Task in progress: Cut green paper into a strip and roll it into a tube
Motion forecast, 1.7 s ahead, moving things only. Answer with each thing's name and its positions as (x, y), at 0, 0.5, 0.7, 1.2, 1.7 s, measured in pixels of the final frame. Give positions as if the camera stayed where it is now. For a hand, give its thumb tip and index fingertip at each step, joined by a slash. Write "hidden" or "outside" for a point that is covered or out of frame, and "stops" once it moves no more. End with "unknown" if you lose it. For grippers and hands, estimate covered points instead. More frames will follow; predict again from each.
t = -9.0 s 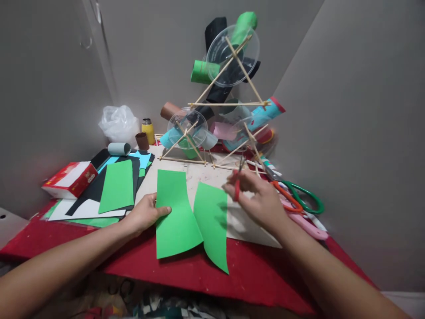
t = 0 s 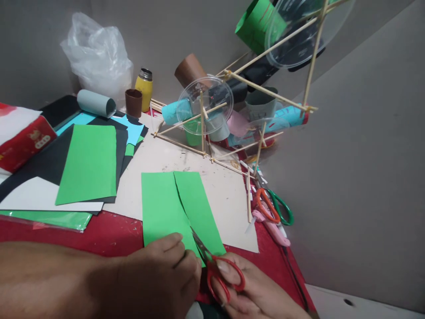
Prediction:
small red-handled scissors: (214, 263) (210, 259) (209, 257) (211, 262) (207, 254)
narrower green paper strip: (198, 210) (194, 204) (194, 204) (196, 209) (198, 200)
right hand: (217, 259)/(220, 299) (210, 259)/(212, 292) (206, 254)/(209, 291) (208, 260)/(216, 300) (199, 247)/(201, 276)

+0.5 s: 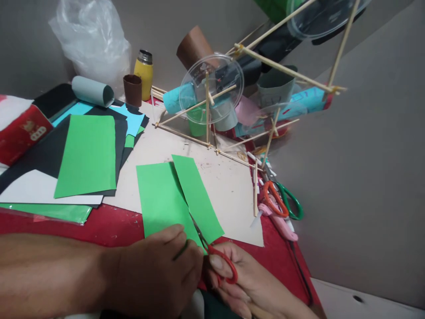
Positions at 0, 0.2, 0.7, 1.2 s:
left hand: (192, 279)/(197, 265) (192, 275)/(197, 262) (189, 276)/(199, 263) (190, 265)/(193, 258)
right hand: (212, 255)/(213, 287) (208, 250)/(211, 285) (210, 255)/(218, 295) (201, 243)/(203, 270)

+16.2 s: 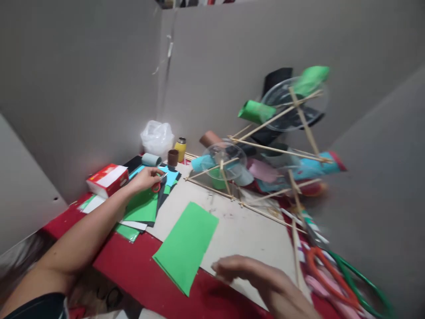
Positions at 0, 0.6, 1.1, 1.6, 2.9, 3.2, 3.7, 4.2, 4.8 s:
small red-handled scissors: (157, 185) (216, 204) (239, 219) stops
wider green paper piece: (187, 245) (187, 245) (187, 245) (189, 245) (239, 220) (244, 218) (254, 221) (236, 281) (207, 253)
narrower green paper strip: hidden hidden hidden hidden (197, 268) (199, 265) (188, 232) (148, 192) (148, 192)
left hand: (163, 180)/(165, 177) (230, 202)/(230, 198) (192, 197)/(188, 190) (199, 213)/(192, 207) (202, 209)/(200, 207) (200, 228)/(203, 214) (186, 199)/(186, 190) (225, 222)/(221, 216) (195, 218)/(194, 214)

